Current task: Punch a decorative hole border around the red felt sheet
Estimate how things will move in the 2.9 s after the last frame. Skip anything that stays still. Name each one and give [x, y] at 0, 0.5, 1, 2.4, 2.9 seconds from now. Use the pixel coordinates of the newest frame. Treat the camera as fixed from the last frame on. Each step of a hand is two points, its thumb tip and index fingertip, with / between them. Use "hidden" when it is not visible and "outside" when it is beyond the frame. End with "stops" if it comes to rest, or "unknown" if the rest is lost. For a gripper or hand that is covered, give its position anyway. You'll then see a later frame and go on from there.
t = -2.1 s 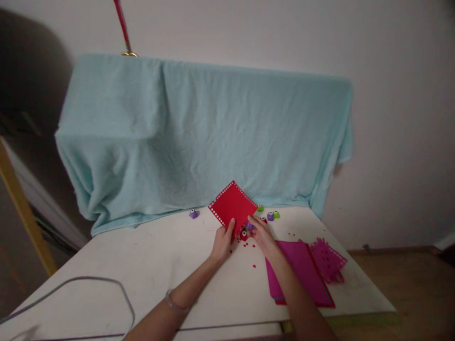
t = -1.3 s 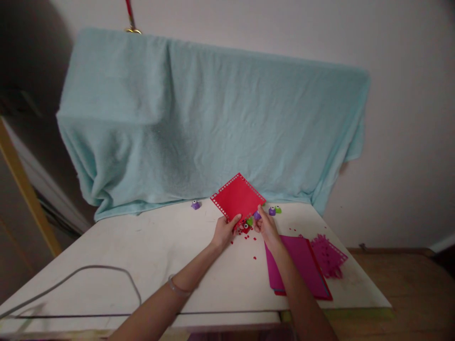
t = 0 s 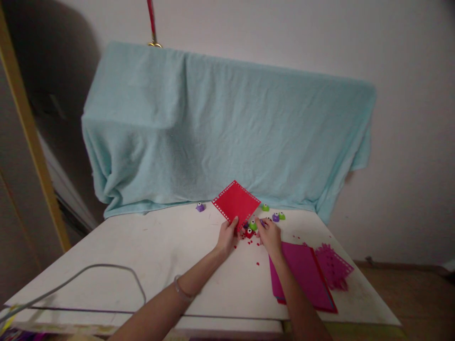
purple craft punch: [264, 224] [261, 226] [256, 227] [259, 235] [259, 235]
purple craft punch: [246, 224] [246, 224] [246, 224] [261, 216] [257, 213]
right hand: [256, 218]/[256, 227] [256, 220]/[255, 230] [256, 220]/[255, 230] [263, 214]/[260, 212] [256, 219]/[259, 209]

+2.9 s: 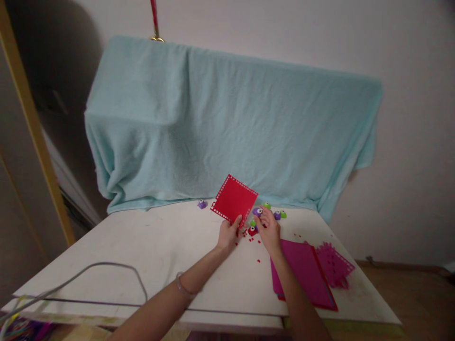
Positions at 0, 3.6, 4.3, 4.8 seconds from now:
purple craft punch: [258, 211] [260, 217] [263, 218] [268, 216]
right hand: [257, 217]/[261, 207] [254, 217]/[259, 214] [256, 217]/[256, 217] [261, 216]/[262, 212]

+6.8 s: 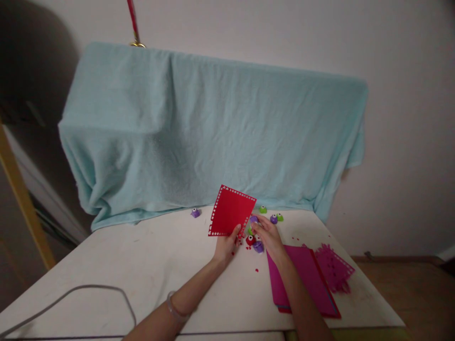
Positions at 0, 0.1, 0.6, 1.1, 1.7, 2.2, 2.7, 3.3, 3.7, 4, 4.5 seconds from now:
red felt sheet: hidden [232, 212] [233, 213] [235, 213] [240, 214] [242, 215] [242, 216] [241, 214] [244, 213] [248, 216] [247, 216]
purple craft punch: [254, 219] [254, 219] [254, 219] [253, 221] [255, 225] stops
right hand: [254, 224]/[253, 215] [254, 224]/[253, 215] [253, 224]/[253, 216] [251, 224]/[251, 221] [254, 222]/[255, 228] [255, 222]/[255, 226] [254, 222]/[255, 227] [255, 222]/[258, 229] [256, 221]/[257, 225] stops

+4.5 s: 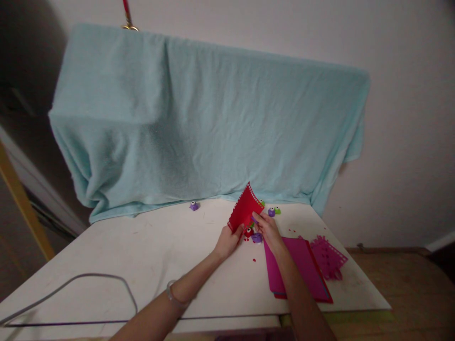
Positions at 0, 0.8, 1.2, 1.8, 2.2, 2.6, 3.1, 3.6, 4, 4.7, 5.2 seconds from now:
red felt sheet: [245, 209] [247, 211] [244, 209] [245, 209] [246, 209] [241, 201] [243, 201] [243, 201] [243, 201] [239, 200] [239, 200]
purple craft punch: [255, 220] [255, 220] [255, 219] [264, 212] [260, 214] [259, 214] stops
right hand: [254, 214]/[254, 217] [253, 215]/[253, 217] [253, 215]/[254, 219] [269, 207]/[265, 209] [263, 208]/[260, 211] [262, 209]/[259, 211] [263, 209]/[260, 210] [262, 209]/[259, 210] [261, 210]/[258, 210] [256, 212]/[255, 209] [255, 213]/[254, 209]

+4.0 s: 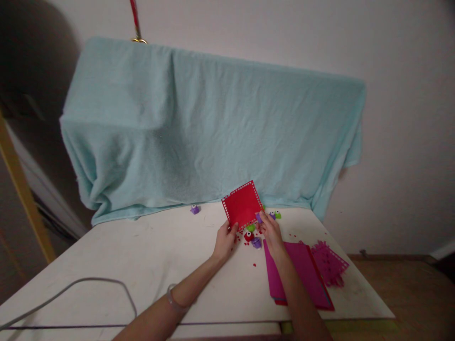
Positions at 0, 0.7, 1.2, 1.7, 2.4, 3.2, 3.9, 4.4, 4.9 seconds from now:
left hand: [238, 223]/[240, 223] [237, 222]/[237, 225] [237, 223]/[236, 225] [237, 223]/[236, 224] [237, 222]/[238, 222] [234, 219]/[236, 224] [235, 219]/[235, 227] [235, 219]/[234, 229] [235, 220]/[235, 232]

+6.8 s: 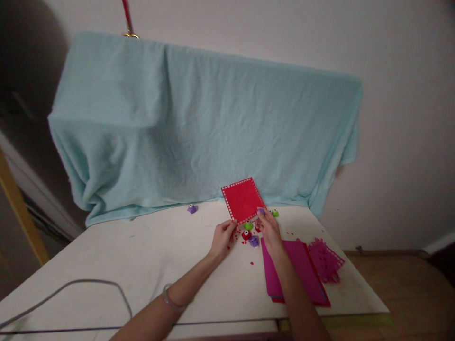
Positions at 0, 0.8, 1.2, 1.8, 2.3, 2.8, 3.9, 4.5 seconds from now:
left hand: [238, 220]/[238, 232] [226, 216]/[233, 229] [234, 220]/[234, 219] [233, 221]/[235, 219] [233, 220]/[235, 219] [234, 220]/[235, 220] [234, 220]/[236, 221] [234, 218]/[235, 232]

